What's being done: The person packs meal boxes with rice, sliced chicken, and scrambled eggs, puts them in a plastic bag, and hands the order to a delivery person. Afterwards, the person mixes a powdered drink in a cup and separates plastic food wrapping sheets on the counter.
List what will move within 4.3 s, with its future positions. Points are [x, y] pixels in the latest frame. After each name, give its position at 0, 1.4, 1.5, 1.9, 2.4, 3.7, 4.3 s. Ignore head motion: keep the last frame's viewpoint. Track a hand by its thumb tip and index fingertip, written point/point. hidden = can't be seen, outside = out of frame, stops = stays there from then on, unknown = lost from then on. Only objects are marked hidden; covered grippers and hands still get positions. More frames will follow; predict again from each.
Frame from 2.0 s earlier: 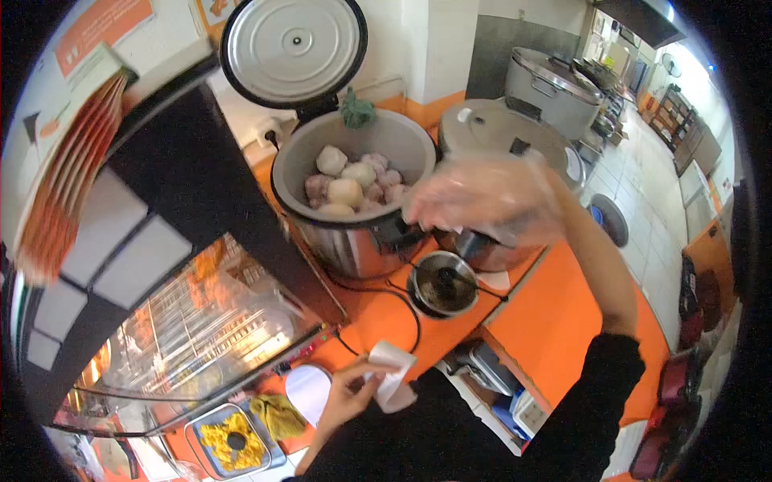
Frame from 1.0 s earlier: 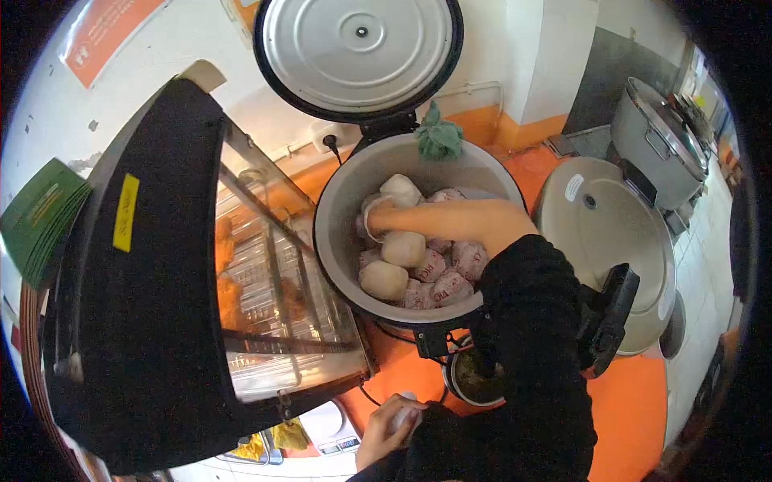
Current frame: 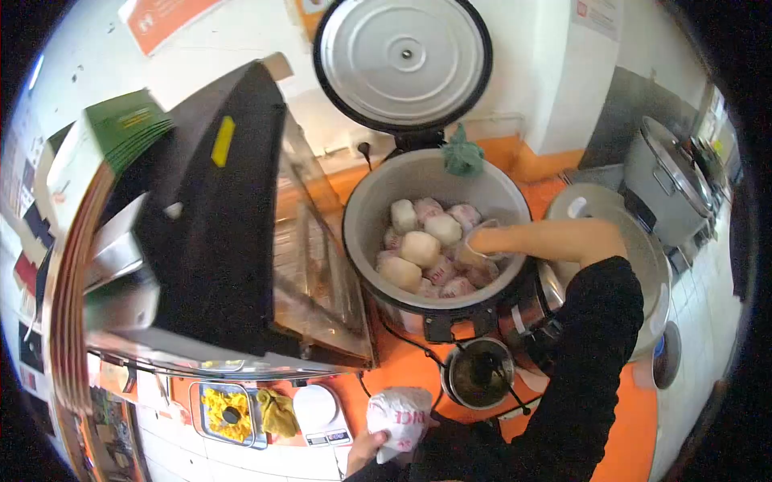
white paper receipt: [391, 451] [142, 472] [135, 465] [126, 406] [138, 394] [134, 405] [129, 393]
paper-wrapped rice ball: [399, 416] [126, 456] [120, 450] [111, 390] [126, 376] stops
paper-wrapped rice ball: [464, 254] [107, 410] [107, 391] [107, 342] [128, 344] stops
sliding glass warmer door: hidden hidden hidden hidden hidden [296, 323] [252, 321]
left hand: [390, 440]/[392, 406] [122, 459]/[130, 456] [117, 452]/[125, 451] [111, 391]/[117, 392] [128, 378]/[131, 380] [131, 400]/[128, 394] [121, 388]/[127, 389]
right hand: [451, 244]/[449, 228] [106, 409]/[112, 402] [106, 383]/[111, 385] [106, 338]/[106, 330] [121, 342]/[122, 337] [302, 366]/[317, 368] [230, 295]/[241, 277]

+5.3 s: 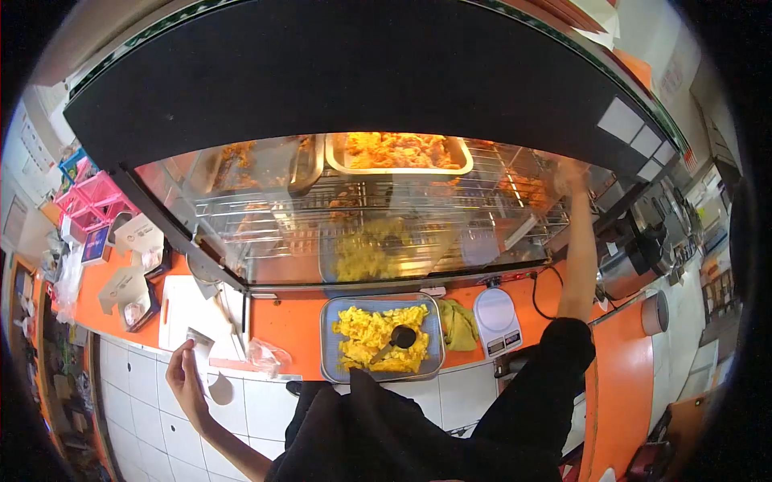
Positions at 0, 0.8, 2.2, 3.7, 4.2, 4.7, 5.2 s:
white paper receipt: [199, 355] [98, 278] [114, 281] stops
fried chicken fillet: hidden [371, 334] [192, 322] stops
white-handled knife: [226, 318] [226, 318] [226, 318] [216, 284] [205, 318] [208, 327] [205, 320]
left hand: [186, 353]/[188, 343] [99, 283]/[87, 266] [176, 331]/[172, 300] [179, 310]/[172, 290] [173, 318]/[169, 301] [194, 276]/[196, 284] [194, 266]/[196, 277]
right hand: [547, 155]/[552, 141] [287, 345]/[297, 318] [219, 301]/[228, 302] [213, 315]/[216, 301] [194, 352]/[206, 344] [199, 355]/[210, 350] [184, 338]/[196, 343]

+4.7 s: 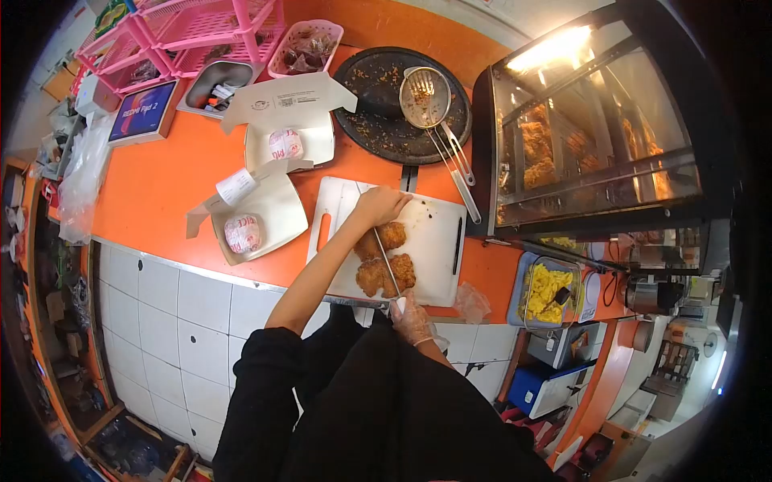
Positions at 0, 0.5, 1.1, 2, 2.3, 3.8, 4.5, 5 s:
white-handled knife: [386, 259] [393, 251] [394, 253] [403, 248] [402, 248] [413, 234] [394, 239] [381, 240]
left hand: [410, 197]/[397, 204] [404, 180]/[391, 192] [403, 188]/[394, 195] [420, 177]/[408, 187] [413, 180]/[403, 191] [420, 167]/[410, 175] [402, 157]/[392, 167] [391, 173]/[381, 183]
right hand: [391, 303]/[405, 295] [403, 291]/[413, 295] [400, 290]/[412, 291] [413, 286]/[422, 289] [414, 287]/[427, 286] [431, 270]/[434, 270] [420, 286]/[420, 294] [403, 275]/[403, 293]

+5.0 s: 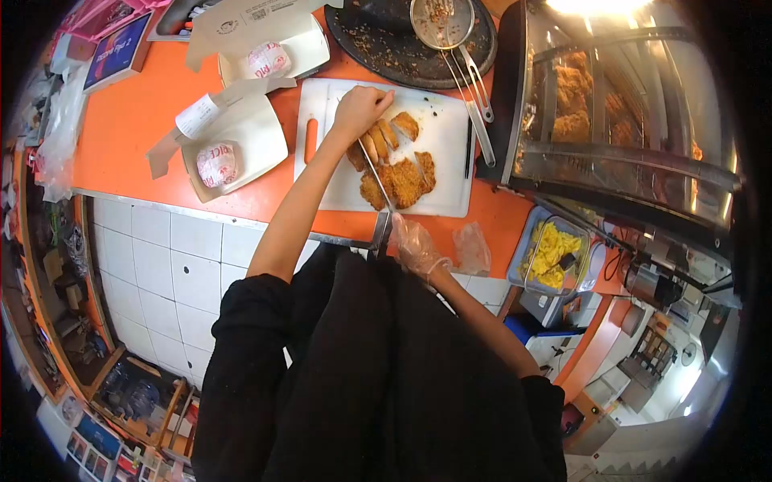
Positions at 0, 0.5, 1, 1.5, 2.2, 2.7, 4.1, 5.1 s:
white paper receipt: [197, 116] [197, 116] [197, 116] [197, 116] [197, 111] [192, 94] [519, 235] [505, 275]
fried chicken fillet: [398, 182] [398, 182] [398, 182] [393, 177] [247, 139] [250, 132] stops
fried chicken fillet: [381, 139] [381, 139] [381, 139] [381, 139] [381, 139] [367, 139] [295, 40] [295, 40]
white-handled knife: [375, 172] [376, 172] [412, 58] [411, 82] stops
black serving scoop: [567, 261] [567, 261] [567, 261] [567, 261] [567, 261] [567, 261] [569, 263] [559, 238]
left hand: [393, 96]/[380, 106] [396, 94]/[382, 103] [309, 122]/[315, 151] [199, 210]/[223, 228] [172, 138]/[151, 151] [177, 113]/[157, 127] [529, 279]/[563, 238] [531, 277]/[521, 275]
right hand: [397, 218]/[396, 237] [391, 229]/[394, 226] [436, 90]/[455, 93] [372, 196]/[424, 158] [241, 176]/[232, 130] [344, 161]/[369, 121] [562, 259]/[573, 265] [552, 242]/[558, 241]

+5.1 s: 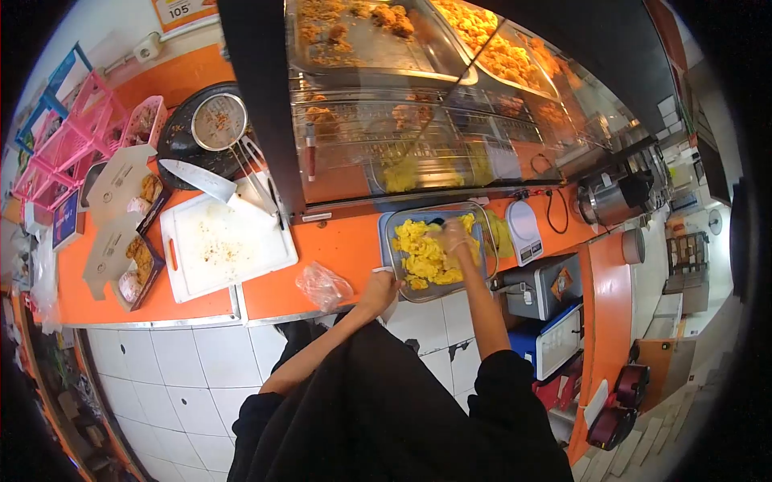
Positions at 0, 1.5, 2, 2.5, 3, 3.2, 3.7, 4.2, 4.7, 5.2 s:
white paper receipt: [386, 295] [237, 341] [394, 319] [392, 314] [292, 339] [222, 360] [174, 381] [212, 338] [417, 253] [433, 245]
black serving scoop: [438, 228] [216, 249] [444, 259] [439, 254] [340, 257] [184, 218] [144, 155] [392, 256] [438, 232] [438, 232]
left hand: [404, 282]/[393, 286] [233, 323]/[238, 338] [410, 293]/[407, 304] [409, 288]/[407, 299] [298, 310]/[311, 320] [205, 326]/[221, 331] [155, 355]/[168, 354] [203, 316]/[215, 314] [433, 276]/[429, 259] [428, 259]/[424, 248]
right hand: [424, 236]/[441, 231] [209, 267]/[209, 235] [433, 266]/[448, 253] [429, 259]/[438, 246] [330, 264]/[323, 271] [162, 223]/[159, 219] [131, 173]/[130, 154] [363, 264]/[372, 231] [449, 270]/[470, 247] [449, 267]/[459, 248]

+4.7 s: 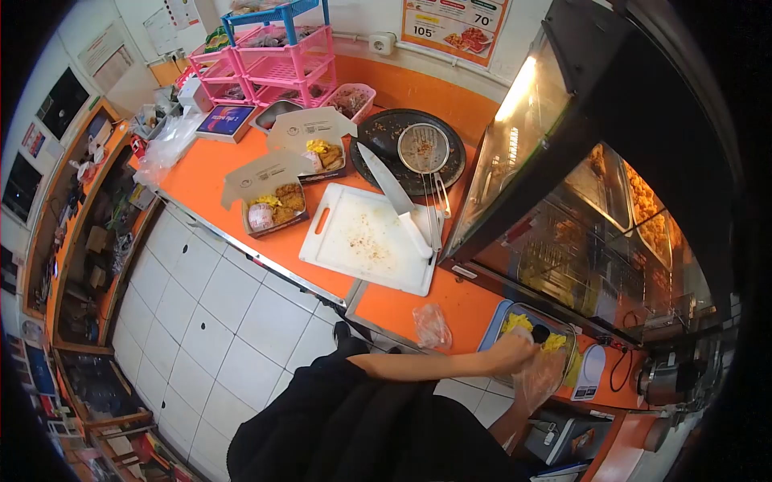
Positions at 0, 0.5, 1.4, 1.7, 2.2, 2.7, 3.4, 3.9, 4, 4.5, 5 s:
white paper receipt: [521, 341] [533, 343] [123, 235] [117, 187] [130, 137] [146, 117] [161, 110] [157, 96] [155, 94] [160, 92] [163, 82]
small green sauce packet: hidden hidden hidden hidden hidden [255, 103] [285, 132] hidden hidden hidden hidden
left hand: [526, 362]/[531, 349] [527, 349]/[528, 340] [133, 251]/[111, 227] [125, 201]/[107, 183] [133, 146]/[123, 136] [145, 129]/[142, 111] [153, 127]/[165, 96] [149, 115]/[160, 84] [147, 112]/[158, 81] [156, 105]/[160, 83] [157, 98]/[164, 74]
right hand: [542, 363]/[567, 352] [535, 365]/[550, 354] [247, 116]/[247, 116] [276, 100]/[277, 98] [295, 102]/[301, 101] [251, 100]/[254, 99] [278, 142]/[288, 131] [227, 53]/[235, 45] [232, 18]/[238, 10] outside outside

